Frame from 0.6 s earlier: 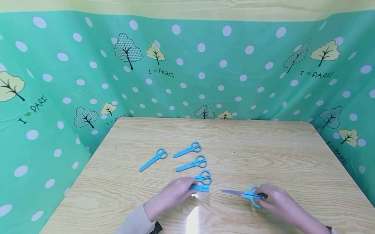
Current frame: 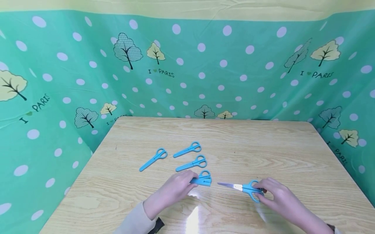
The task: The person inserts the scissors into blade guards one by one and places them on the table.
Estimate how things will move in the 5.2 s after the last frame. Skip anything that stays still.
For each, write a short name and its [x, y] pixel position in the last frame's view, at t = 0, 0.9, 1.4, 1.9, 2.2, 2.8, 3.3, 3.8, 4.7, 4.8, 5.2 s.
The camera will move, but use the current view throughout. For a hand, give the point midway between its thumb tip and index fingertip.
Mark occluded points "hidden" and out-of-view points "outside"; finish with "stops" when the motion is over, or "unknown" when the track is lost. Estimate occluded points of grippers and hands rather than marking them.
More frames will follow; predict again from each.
blue-handled scissors: [244, 189] [241, 186] [241, 186] [241, 185] [240, 185] [236, 186] [232, 186] stops
blue plastic blade guard: [200, 181] [202, 179] [204, 180] [204, 179] [204, 180] [209, 181] [211, 182] [211, 182] [213, 184] stops
left hand: [196, 183] [199, 181] [201, 182] [200, 181] [201, 182] [205, 183] [207, 185] [208, 185] [209, 188] [209, 188] [213, 187]
right hand: [252, 194] [249, 192] [248, 192] [250, 192] [247, 191] [246, 190] [241, 190] [239, 189] [240, 190] [239, 191] [236, 189]

